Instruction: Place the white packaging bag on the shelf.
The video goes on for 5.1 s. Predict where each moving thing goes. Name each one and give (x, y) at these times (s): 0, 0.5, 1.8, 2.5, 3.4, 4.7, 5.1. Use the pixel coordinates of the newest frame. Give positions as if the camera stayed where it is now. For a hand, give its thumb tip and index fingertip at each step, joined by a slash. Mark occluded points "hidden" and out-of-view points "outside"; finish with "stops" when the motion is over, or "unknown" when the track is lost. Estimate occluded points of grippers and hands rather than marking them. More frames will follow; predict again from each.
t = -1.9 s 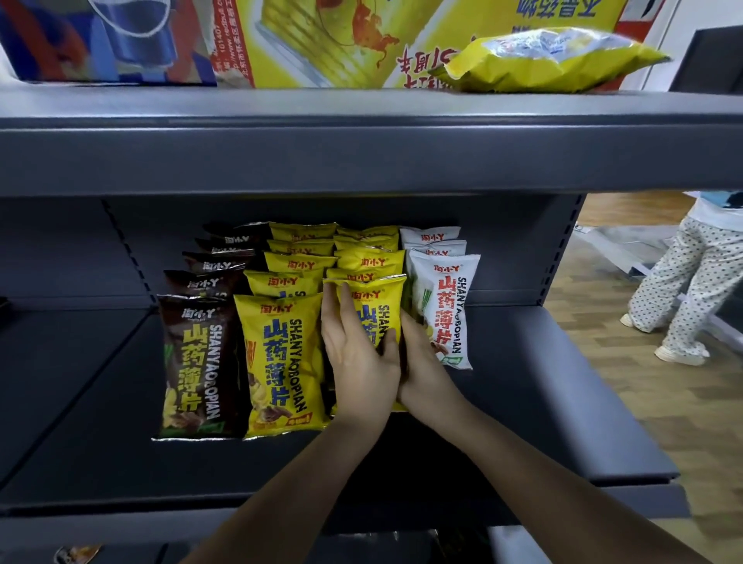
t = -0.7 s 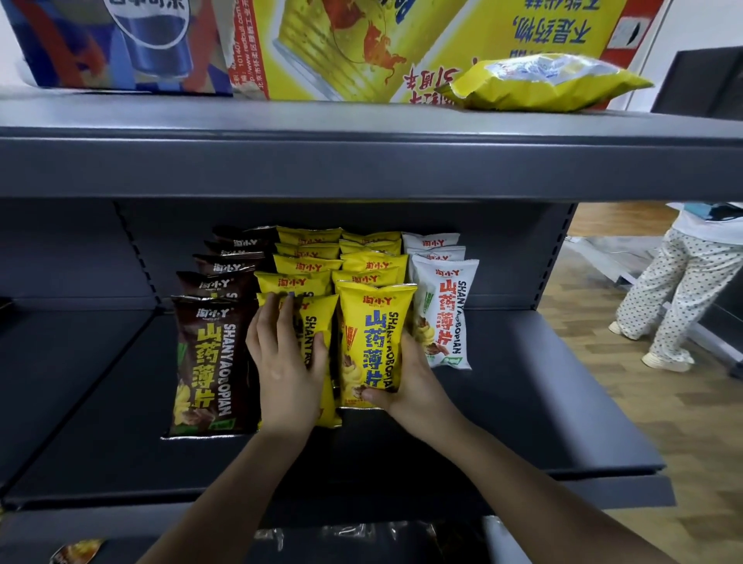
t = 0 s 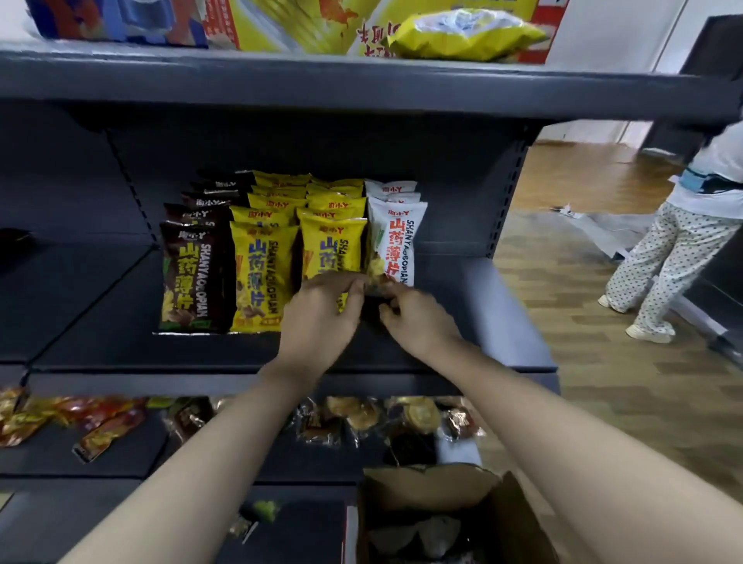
white yam chip bag: hidden outside outside outside outside (423, 553) (429, 526)
white yam chip bag: hidden outside outside outside outside (469, 541) (490, 525)
left hand: (357, 279)/(364, 273) (422, 395)/(421, 395) (403, 547)/(396, 521) outside outside/(394, 557) (442, 536)/(441, 511) (426, 522)/(438, 477)
right hand: (382, 305)/(378, 289) (448, 365)/(434, 356) (434, 518)/(447, 512) outside outside/(424, 561) (449, 514)/(460, 500) (468, 513)/(473, 474)

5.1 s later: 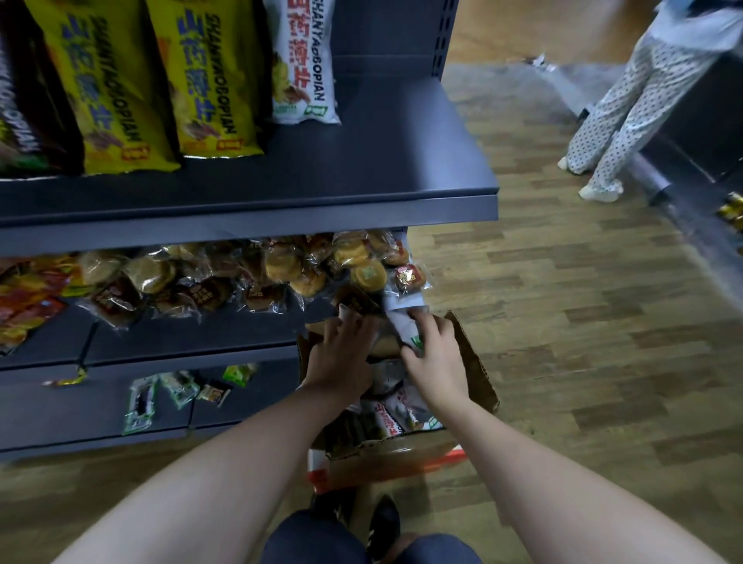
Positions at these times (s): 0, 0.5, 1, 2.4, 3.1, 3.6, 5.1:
white yam chip bag: (354, 355) (343, 307) (354, 298) (302, 45) (309, 55) (289, 27) outside
white yam chip bag: (412, 343) (444, 323) (478, 258) (381, 12) (360, 28) (341, 36) (299, 44)
left hand: (362, 357)/(374, 319) (341, 331)/(358, 275) (357, 320)/(373, 270) (319, 62)/outside (326, 77)/(281, 3) (303, 0)/outside outside/(269, 25)
right hand: (403, 345)/(409, 312) (428, 326)/(431, 274) (447, 251)/(456, 186) (384, 46)/outside (363, 57)/outside (344, 65)/(352, 1) (328, 22)/(333, 28)

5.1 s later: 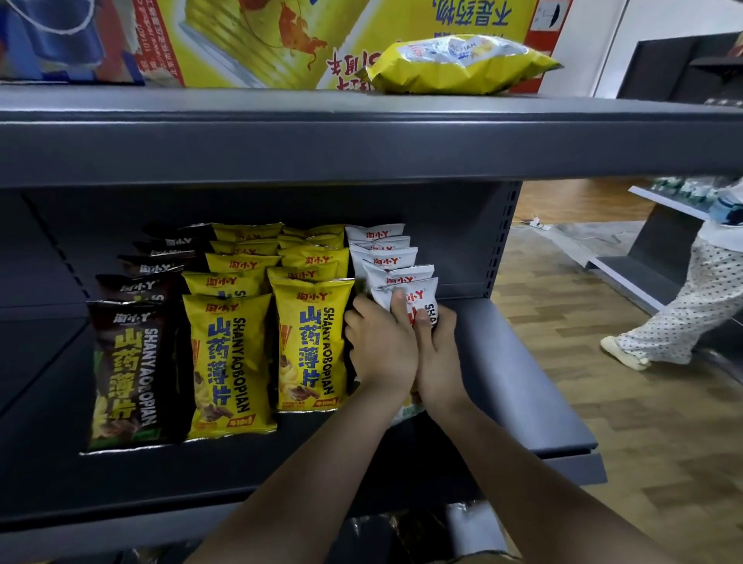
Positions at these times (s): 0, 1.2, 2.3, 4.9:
left hand: (397, 289)/(365, 299) (421, 326)/(354, 299) (339, 367)/(304, 316) outside
right hand: (421, 305)/(422, 304) (367, 390)/(413, 298) (369, 393)/(406, 311) outside

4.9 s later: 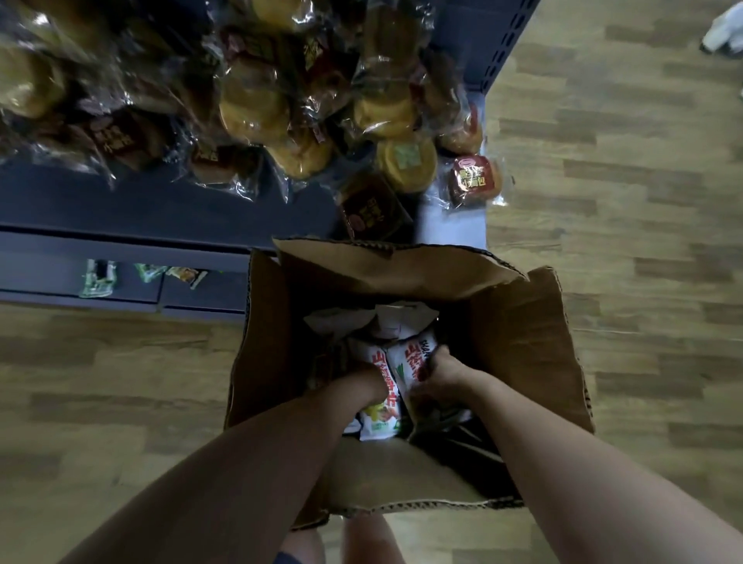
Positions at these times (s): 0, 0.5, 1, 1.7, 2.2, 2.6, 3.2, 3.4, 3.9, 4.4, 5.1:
white yam chip bag: (377, 393) (377, 392) (360, 396) (375, 399) (377, 392) (374, 389) (368, 380) (373, 365) (477, 323) hidden hidden
white yam chip bag: (425, 378) (422, 388) (421, 390) (426, 396) (427, 396) (428, 391) (446, 365) (471, 360) (695, 367) hidden hidden
left hand: (380, 382)/(371, 381) (384, 377)/(355, 348) (363, 364)/(358, 376) (396, 394)/(379, 347) (379, 391)/(384, 350) (382, 367)/(386, 351) (400, 352)/(417, 333) (382, 345)/(433, 311) (389, 333)/(529, 285) unknown
right hand: (407, 391)/(441, 354) (407, 368)/(416, 335) (408, 364)/(419, 335) (398, 357)/(402, 336) (412, 360)/(409, 336) (414, 349)/(408, 338) (441, 347)/(441, 311) (459, 341)/(460, 279) (646, 335)/(741, 219) unknown

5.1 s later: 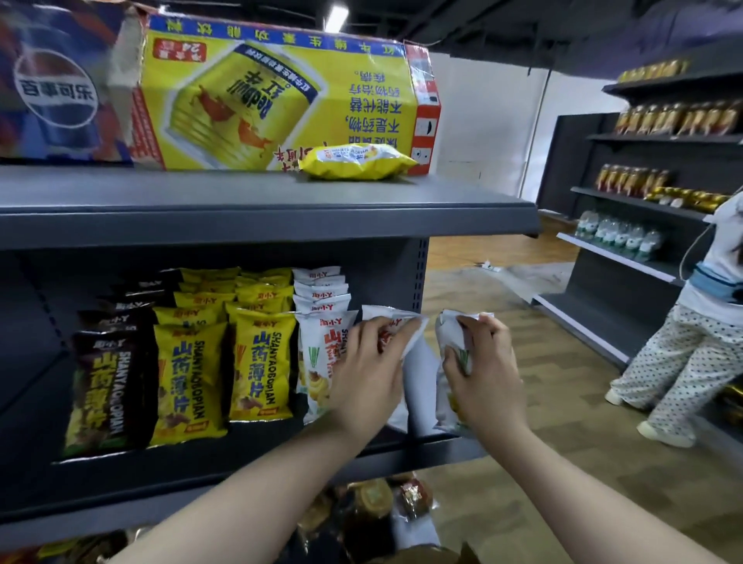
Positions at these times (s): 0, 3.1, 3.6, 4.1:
white yam chip bag: (389, 361) (363, 275) stops
white yam chip bag: (460, 370) (370, 304) (371, 306) (372, 310)
left hand: (393, 369)/(414, 318) (375, 300)/(368, 303) (386, 297)/(363, 312) (394, 316)/(391, 295)

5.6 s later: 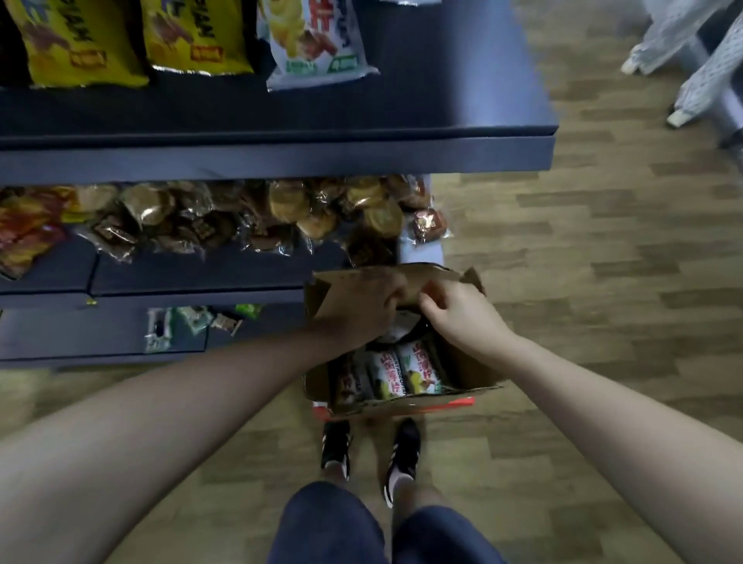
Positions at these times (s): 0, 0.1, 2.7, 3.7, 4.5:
white yam chip bag: (387, 374) (387, 374) (392, 386) (376, 353) (376, 295)
white yam chip bag: (420, 367) (420, 367) (419, 366) (436, 350) (468, 316)
left hand: (391, 293)/(398, 288) (392, 306)/(401, 304) (395, 354)/(378, 345) (391, 337)/(396, 334) (369, 313)/(399, 265)
right hand: (421, 294)/(429, 306) (416, 308)/(423, 319) (409, 352)/(405, 343) (413, 345)/(412, 315) (448, 326)/(455, 269)

